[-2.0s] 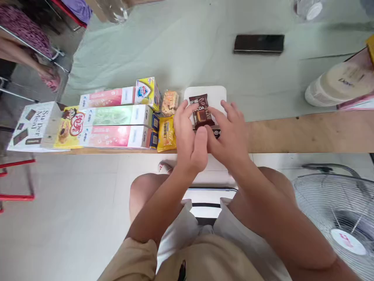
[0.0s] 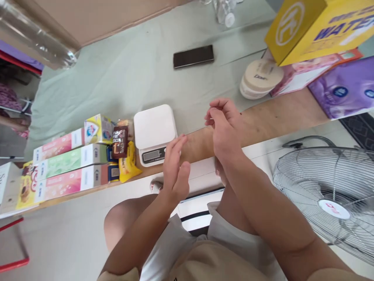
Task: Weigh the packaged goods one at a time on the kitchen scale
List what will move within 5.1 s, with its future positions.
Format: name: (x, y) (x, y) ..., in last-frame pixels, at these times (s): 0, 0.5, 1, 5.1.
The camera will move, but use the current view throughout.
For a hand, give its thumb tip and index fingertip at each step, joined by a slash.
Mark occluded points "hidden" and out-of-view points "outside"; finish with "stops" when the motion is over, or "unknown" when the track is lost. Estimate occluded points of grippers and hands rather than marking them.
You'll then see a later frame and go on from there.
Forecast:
left hand: (187, 160)/(190, 135) (241, 126)/(242, 106) (306, 81)/(282, 63) outside
right hand: (212, 109)/(210, 107) (257, 108)/(258, 110) (314, 80)/(303, 82) unknown

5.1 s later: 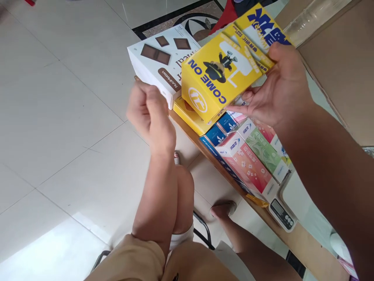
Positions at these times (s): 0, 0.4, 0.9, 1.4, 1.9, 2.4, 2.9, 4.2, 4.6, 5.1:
large yellow WATER box: hidden (215, 79) (217, 83) (217, 86) (208, 76) stops
cream Dove jar: hidden (357, 251) (357, 251) (357, 251) (357, 251) (357, 251) (363, 245) (337, 206) (328, 203) (328, 204)
left hand: (147, 71)/(159, 111) (189, 92)/(183, 121) (200, 108)/(202, 125) (197, 108)/(193, 128) (346, 221)/(256, 186) (371, 272)/(366, 271) outside/(368, 243) (336, 237)/(342, 196) (329, 235)/(332, 194) (349, 224)/(330, 191)

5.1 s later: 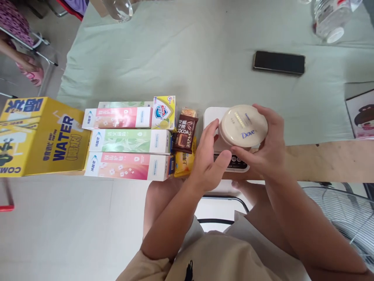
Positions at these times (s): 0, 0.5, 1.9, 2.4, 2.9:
cream Dove jar: (243, 128) (214, 85) (196, 87) stops
pink cartoon glass box: (361, 115) (361, 115) (361, 115) outside outside
left hand: (229, 153)/(223, 119) (183, 130)/(190, 112) (350, 153)/(333, 122) outside outside
right hand: (227, 149)/(254, 110) (205, 108)/(214, 69) outside outside unknown

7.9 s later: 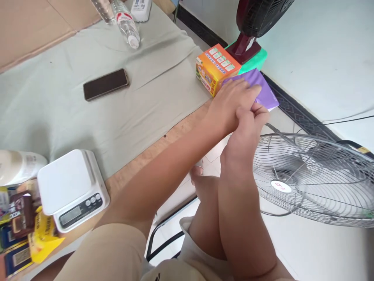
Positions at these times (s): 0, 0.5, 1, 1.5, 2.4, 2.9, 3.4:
purple tissue pack: (259, 89) (259, 92) (263, 73) (12, 194) (30, 203) outside outside
left hand: (254, 106)/(250, 102) (262, 97)/(254, 80) (242, 97)/(241, 76) outside outside outside unknown
right hand: (239, 108)/(250, 108) (241, 110)/(258, 106) unknown

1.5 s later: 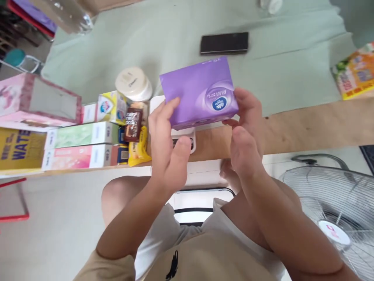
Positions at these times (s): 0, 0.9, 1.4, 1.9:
purple tissue pack: (199, 92) (162, 112) (113, 111) (52, 148)
left hand: (174, 144)/(173, 106) (129, 143)/(131, 114) (50, 171)/(61, 124) unknown
right hand: (232, 130)/(231, 93) (190, 125)/(187, 106) (149, 145)/(147, 104) (90, 176)/(70, 145)

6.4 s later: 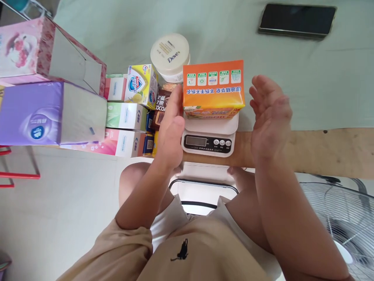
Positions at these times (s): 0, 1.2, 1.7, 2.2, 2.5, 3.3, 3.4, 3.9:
brown cocoa snack packet: (162, 107) (162, 107) (162, 107) (162, 107) (162, 107) (166, 113) (167, 112) (185, 108)
orange soap pack: (213, 89) outside outside outside outside hidden hidden hidden
left hand: (179, 118)/(190, 85) outside outside outside outside/(362, 130) (113, 133)/(154, 106) (115, 135)/(154, 107) (132, 149)/(160, 112)
right hand: (281, 96)/(253, 76) outside outside unknown

